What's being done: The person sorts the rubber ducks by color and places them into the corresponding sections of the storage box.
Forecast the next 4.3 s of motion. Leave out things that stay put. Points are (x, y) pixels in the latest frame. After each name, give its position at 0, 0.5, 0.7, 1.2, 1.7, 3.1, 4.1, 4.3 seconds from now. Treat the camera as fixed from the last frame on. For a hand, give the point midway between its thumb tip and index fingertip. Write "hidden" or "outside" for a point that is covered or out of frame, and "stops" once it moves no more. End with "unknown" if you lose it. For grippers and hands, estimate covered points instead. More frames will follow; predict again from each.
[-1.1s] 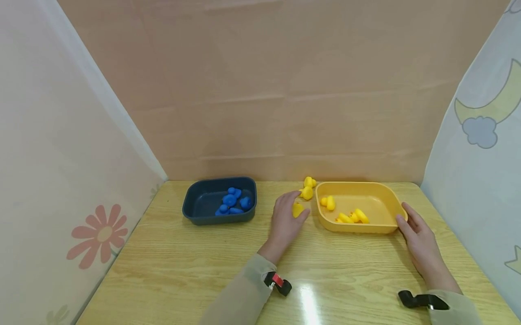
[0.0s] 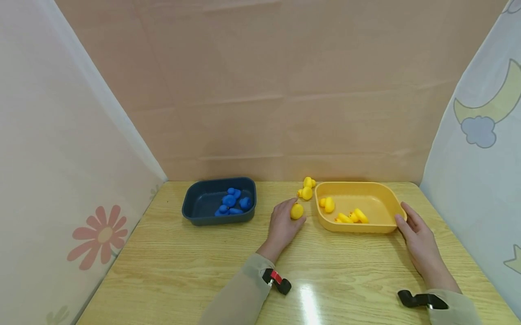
yellow rubber duck: (297, 211) (296, 210) (296, 210) (298, 208) (308, 201) (348, 208) (343, 201) hidden
left hand: (306, 210) (303, 210) (302, 211) (303, 209) (315, 201) (356, 210) (351, 203) unknown

